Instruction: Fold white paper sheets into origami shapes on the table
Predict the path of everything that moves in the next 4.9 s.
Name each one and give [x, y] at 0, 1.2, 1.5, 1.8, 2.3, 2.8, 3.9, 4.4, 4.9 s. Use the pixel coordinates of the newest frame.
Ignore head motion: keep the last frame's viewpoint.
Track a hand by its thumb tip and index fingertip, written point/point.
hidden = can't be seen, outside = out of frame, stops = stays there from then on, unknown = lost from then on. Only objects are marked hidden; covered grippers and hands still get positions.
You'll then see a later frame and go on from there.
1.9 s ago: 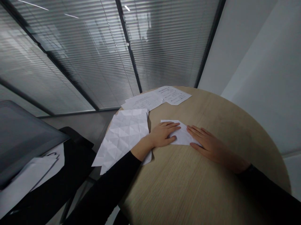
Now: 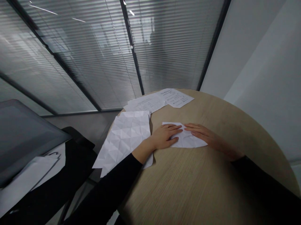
left hand: [178, 140]/[184, 131] [176, 132]/[174, 122] [171, 130]/[169, 117] [172, 130]/[176, 128] [176, 134]/[180, 130] [171, 134]/[180, 128] [174, 131]/[174, 132] [177, 139]/[181, 131] [176, 137]/[182, 131]
right hand: [191, 133]/[183, 130] [191, 134]/[184, 131] [191, 134]/[184, 132] [191, 134]/[185, 132] [190, 135]/[184, 132] [189, 136]/[181, 129] [189, 139]/[184, 133] [190, 138]/[186, 132] [192, 137]/[188, 133]

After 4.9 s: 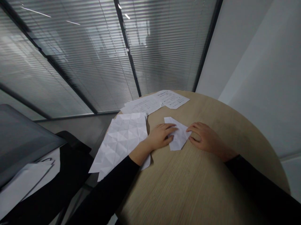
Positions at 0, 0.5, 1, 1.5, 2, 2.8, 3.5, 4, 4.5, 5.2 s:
folded white origami paper: [178, 133] [179, 132] [177, 127] [177, 129] [177, 128] [177, 128] [178, 129] [178, 129] [178, 132] [182, 134]
left hand: [173, 137]/[179, 132] [177, 156]/[180, 135] [172, 135]/[178, 133] [172, 130]/[168, 134] [171, 129]/[166, 132] [171, 131]/[167, 132] [172, 133]/[169, 132] [169, 133]/[174, 131] [173, 132]/[173, 129] [177, 138]/[176, 127]

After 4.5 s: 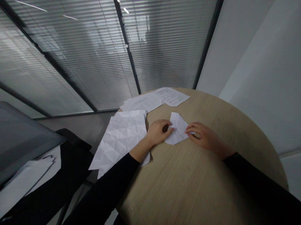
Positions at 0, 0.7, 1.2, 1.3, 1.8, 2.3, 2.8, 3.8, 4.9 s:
folded white origami paper: [177, 129] [182, 131] [183, 135] [183, 135] [183, 135] [181, 134] [180, 132] [182, 129] [180, 126]
left hand: [173, 130]/[173, 127] [176, 136]/[176, 125] [176, 136]/[178, 126] [177, 137]/[177, 126] [174, 133]/[175, 132] [172, 137]/[179, 133] [174, 134]/[177, 126] [180, 144]/[176, 129] [174, 132]/[171, 122]
right hand: [189, 134]/[185, 135] [189, 133]/[184, 133] [188, 133]/[185, 123] [188, 134]/[185, 123] [189, 134]/[187, 131] [188, 137]/[178, 131] [191, 141]/[184, 129] [192, 130]/[190, 124] [188, 134]/[188, 117]

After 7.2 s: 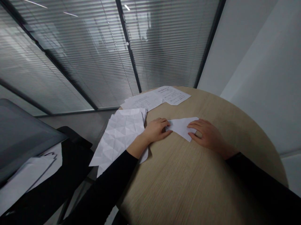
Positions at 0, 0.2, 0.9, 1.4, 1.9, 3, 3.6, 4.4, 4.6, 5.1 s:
folded white origami paper: [183, 128] [183, 127] [184, 128] [182, 129] [181, 129] [181, 129] [181, 129] [182, 130] [182, 130] [183, 135]
left hand: [172, 132]/[171, 128] [172, 129]/[170, 131] [170, 128]/[172, 127] [174, 130]/[169, 129] [175, 132]/[166, 128] [167, 129]/[167, 129] [166, 127]/[167, 120] [168, 128]/[166, 122] [168, 128]/[166, 125] [168, 132]/[172, 131]
right hand: [189, 134]/[185, 129] [186, 140]/[182, 129] [188, 139]/[183, 130] [193, 136]/[186, 128] [194, 133]/[190, 129] [194, 127]/[191, 127] [193, 126]/[189, 120] [194, 126]/[191, 117] [194, 127]/[192, 117] [197, 130]/[194, 131]

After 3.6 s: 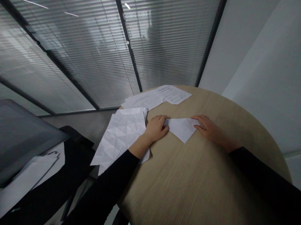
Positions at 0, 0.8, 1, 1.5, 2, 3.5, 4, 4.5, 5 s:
folded white origami paper: [182, 128] [183, 129] [183, 130] [184, 134] [183, 133] [182, 129] [181, 126] [183, 125] [187, 120]
left hand: [167, 127]/[168, 119] [169, 127]/[167, 122] [169, 127]/[167, 124] [169, 131]/[173, 130] [170, 128]/[171, 128] [177, 139]/[179, 130] [175, 130]/[178, 129] [179, 133]/[180, 131] [176, 122]/[174, 129]
right hand: [194, 125]/[190, 119] [195, 126]/[193, 116] [195, 126]/[193, 116] [198, 129]/[195, 130] [194, 131]/[194, 128] [192, 132]/[186, 129] [191, 137]/[185, 129] [192, 127]/[189, 126] [189, 127]/[189, 127]

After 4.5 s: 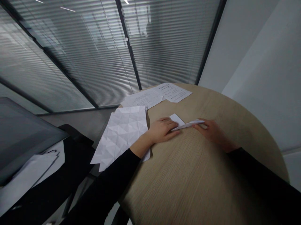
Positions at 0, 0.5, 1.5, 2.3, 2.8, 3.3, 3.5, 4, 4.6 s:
folded white origami paper: [182, 124] [187, 118] [184, 128] [183, 131] [182, 130] stops
left hand: [178, 132]/[180, 130] [175, 120]/[174, 127] [175, 120]/[170, 111] [180, 137]/[175, 130] [179, 134]/[172, 127] [177, 132]/[170, 127] [177, 132]/[170, 126] [177, 132]/[170, 126] [177, 131]/[172, 123]
right hand: [191, 125]/[189, 124] [188, 126]/[188, 125] [189, 124]/[187, 126] [187, 129]/[187, 127] [190, 126]/[193, 124] [196, 122]/[196, 124] [195, 123]/[196, 123] [194, 123]/[195, 121] [193, 125]/[193, 120]

